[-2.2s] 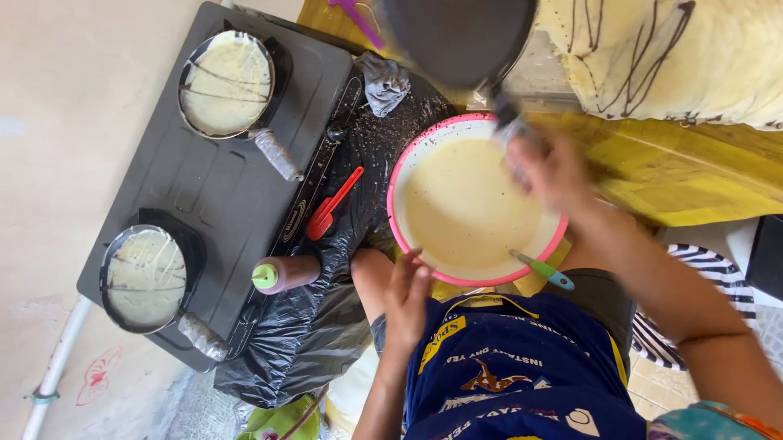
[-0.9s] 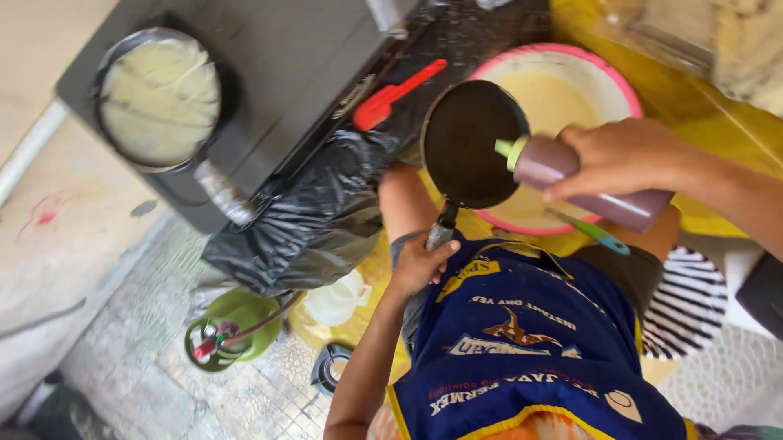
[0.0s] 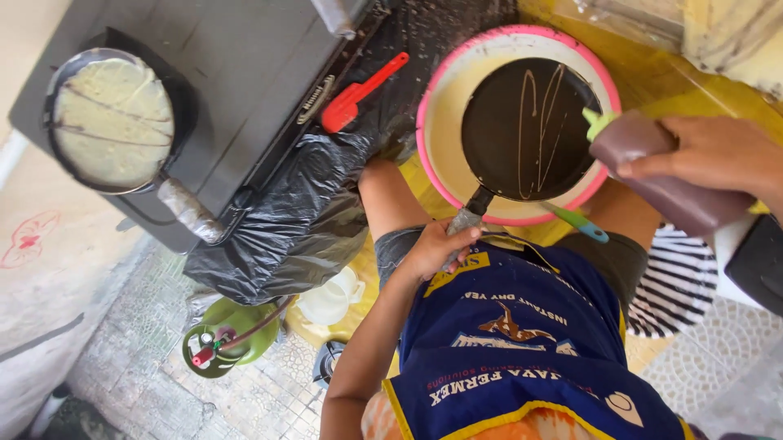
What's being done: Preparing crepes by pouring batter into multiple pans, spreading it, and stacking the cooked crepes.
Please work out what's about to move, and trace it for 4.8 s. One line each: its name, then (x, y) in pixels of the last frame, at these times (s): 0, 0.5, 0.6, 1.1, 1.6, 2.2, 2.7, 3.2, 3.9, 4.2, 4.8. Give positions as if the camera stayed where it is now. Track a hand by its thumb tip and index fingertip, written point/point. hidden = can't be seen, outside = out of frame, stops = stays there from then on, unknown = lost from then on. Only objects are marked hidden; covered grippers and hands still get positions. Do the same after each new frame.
small black frying pan with wrapped handle: (532, 130) (23, 145) (61, 134) (465, 121) (485, 96) (489, 86) (484, 63) (554, 51) (586, 102) (608, 92) (571, 95)
chocolate squeeze bottle with green cap: (667, 171) (312, 160) (304, 151) stops
ladle with green handle: (570, 218) (570, 218) (570, 218) (567, 205) (648, 166) (613, 118) (629, 71) (632, 98) (701, 91) (695, 80) (594, 204)
left hand: (481, 229)/(473, 241) (307, 283)/(298, 283) (321, 288)/(313, 284) (441, 220)/(421, 239) (441, 191)/(412, 205) (452, 158)/(445, 183) (466, 195)/(471, 202) (498, 142)/(497, 171) (521, 214)/(509, 220) (536, 220)/(524, 224) (461, 187)/(452, 204)
right hand: (614, 169)/(650, 143) (313, 191)/(308, 137) (298, 181)/(299, 127) (589, 203)/(589, 212) (688, 201)/(694, 182) (676, 178)/(666, 138) (710, 146)/(691, 96) (696, 178)/(703, 116) (729, 183)/(758, 126) (743, 178)/(755, 120) (611, 204)/(644, 212)

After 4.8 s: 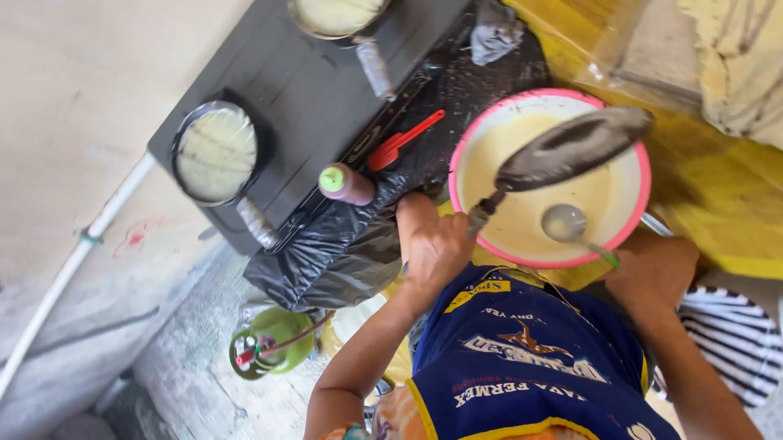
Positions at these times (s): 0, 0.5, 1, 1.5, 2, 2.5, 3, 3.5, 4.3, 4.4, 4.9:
small black frying pan with wrapped handle: (573, 149) (541, 152) (525, 172) outside outside (334, 10) stops
small black frying pan with wrapped handle: (339, 9) (339, 9) (339, 9) outside (658, 64) outside outside (261, 162) (460, 178) (503, 189) (547, 190)
chocolate squeeze bottle with green cap: (347, 185) (347, 185) (347, 185) (347, 185) (347, 185) (347, 185) (347, 185) (404, 202) (537, 241) (570, 242) (658, 254)
ladle with green handle: (595, 247) (575, 251) (585, 256) (595, 262) stops
left hand: (466, 219)/(457, 233) (481, 227)/(461, 231) (487, 237)/(481, 255) (374, 64)/(383, 87) (341, 72)/(386, 89) (449, 222)/(463, 250) (515, 209)/(512, 199) (383, 257)/(373, 249) (436, 265)/(428, 281) (463, 267)/(449, 282) (495, 269)/(480, 283)
right hand: (610, 248)/(638, 257) (581, 271)/(587, 255) (377, 71)/(389, 72) (482, 3)/(451, 1) (691, 205)/(653, 188) outside (724, 93)/outside (391, 213)/(388, 189) (489, 259)/(511, 213) (518, 252)/(543, 217) (594, 252)/(631, 230)

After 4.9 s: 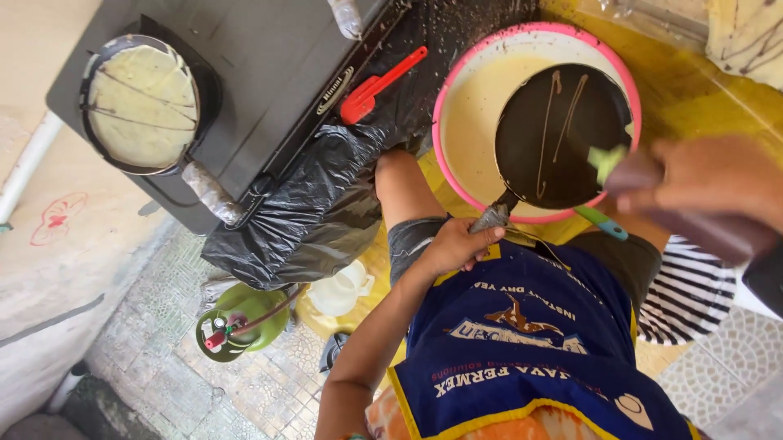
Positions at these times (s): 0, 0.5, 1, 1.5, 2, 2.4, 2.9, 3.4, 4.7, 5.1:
small black frying pan with wrapped handle: (564, 136) (256, 64) (384, 63) (508, 119) (520, 89) (535, 80) (515, 72) (581, 57) (547, 87) (604, 80)
chocolate squeeze bottle with green cap: (685, 202) (450, 108) (323, 136) stops
ladle with green handle: (596, 219) (596, 204) (596, 189) (597, 174) (648, 157) (615, 126) (629, 81) (621, 118) (665, 130) (608, 194)
left hand: (504, 229)/(486, 245) (353, 230)/(345, 238) (408, 234)/(395, 248) (465, 204)/(443, 223) (462, 172)/(431, 178) (480, 151)/(467, 181) (461, 180)/(474, 199) (510, 151)/(510, 178) (480, 184)/(450, 185) (480, 178)/(450, 187)
right hand: (616, 204)/(651, 177) (434, 140)/(450, 76) (421, 163)/(420, 138) (632, 195)/(631, 199) (702, 193)/(711, 173) (673, 175)/(679, 145) (679, 141)/(704, 101) (678, 176)/(692, 143) (704, 181)/(712, 167) (651, 201)/(649, 202)

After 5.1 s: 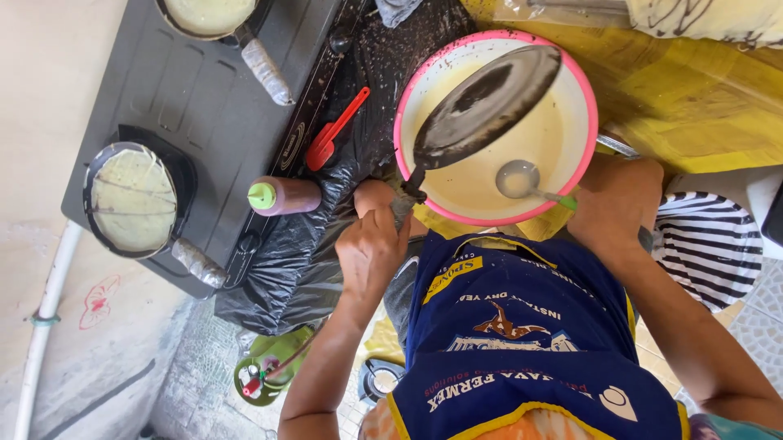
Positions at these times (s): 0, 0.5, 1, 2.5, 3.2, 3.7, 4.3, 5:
small black frying pan with wrapped handle: (487, 108) (487, 128) (372, 174) (127, 195) stops
small black frying pan with wrapped handle: (131, 200) (131, 200) (131, 200) (480, 111) outside (316, 36) (147, 279) (467, 155)
chocolate squeeze bottle with green cap: (284, 196) (284, 196) (284, 196) (284, 196) (284, 196) (284, 196) (270, 194) (517, 161)
ladle with green handle: (551, 196) (539, 205) hidden hidden (552, 212) stops
left hand: (413, 211)/(386, 226) (415, 212)/(415, 220) (355, 273)/(375, 261) (176, 261)/(194, 253) (255, 285)/(247, 314) (451, 202)/(420, 162) (272, 340)/(271, 344) (448, 254)/(431, 266)
right hand: (592, 195)/(583, 199) (536, 214)/(545, 206) (358, 269)/(353, 258) (566, 229)/(525, 209) (743, 34)/outside (474, 131)/(430, 186) (271, 225)/(269, 173) (488, 196)/(504, 137)

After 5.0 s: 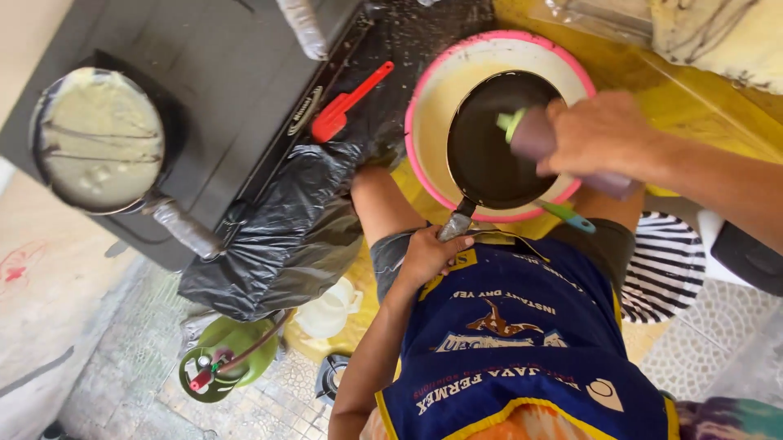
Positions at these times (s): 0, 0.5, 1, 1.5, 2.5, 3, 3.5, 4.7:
small black frying pan with wrapped handle: (508, 139) (545, 130) (166, 72) (338, 77) (486, 105) (472, 79) (482, 68) (569, 106)
chocolate squeeze bottle with green cap: (565, 149) (652, 206) (411, 120) (369, 133) (297, 154) stops
ladle with green handle: (563, 214) (563, 214) (563, 214) (563, 214) (598, 155) (592, 100) (609, 98) (658, 124)
left hand: (471, 239)/(451, 251) (497, 231)/(475, 244) (340, 230)/(320, 237) (392, 239)/(377, 247) (438, 180)/(407, 192) (437, 156)/(423, 182) (468, 193)/(468, 203) (509, 221)/(499, 228)
right hand: (533, 180)/(552, 124) (612, 208)/(624, 171) (405, 164)/(408, 109) (400, 179)/(401, 161) (666, 197)/(655, 156) (669, 134)/(642, 115) (710, 143)/(672, 120) (731, 196)/(718, 147)

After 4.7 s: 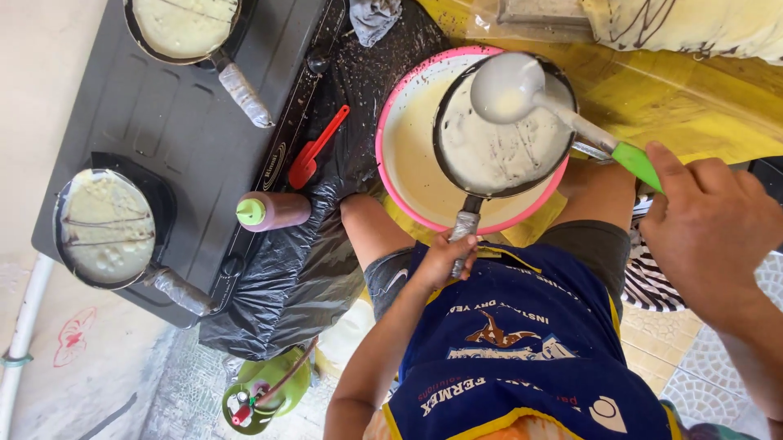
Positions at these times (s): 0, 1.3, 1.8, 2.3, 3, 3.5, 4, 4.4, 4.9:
small black frying pan with wrapped handle: (184, 18) (184, 18) (184, 18) (184, 18) outside (523, 51) outside outside (151, 160)
small black frying pan with wrapped handle: (504, 125) (464, 125) (489, 122) (452, 108) (228, 13) outside stops
ladle with green handle: (587, 131) (547, 182) (542, 190) (548, 192) (554, 194) stops
left hand: (475, 239)/(470, 246) (409, 221)/(383, 231) (415, 215)/(395, 230) (419, 210)/(401, 218) (286, 96)/(301, 117) (231, 65)/(256, 73) (356, 178)/(393, 198) (444, 189)/(443, 183) (340, 266)/(337, 255)
right hand: (677, 189)/(650, 144) (588, 205)/(582, 190) (562, 195)/(567, 201) (410, 159)/(400, 140) (262, 1)/(249, 19) (602, 162)/(556, 147) (700, 63)/outside (645, 47)/(689, 10) (342, 236)/(340, 256)

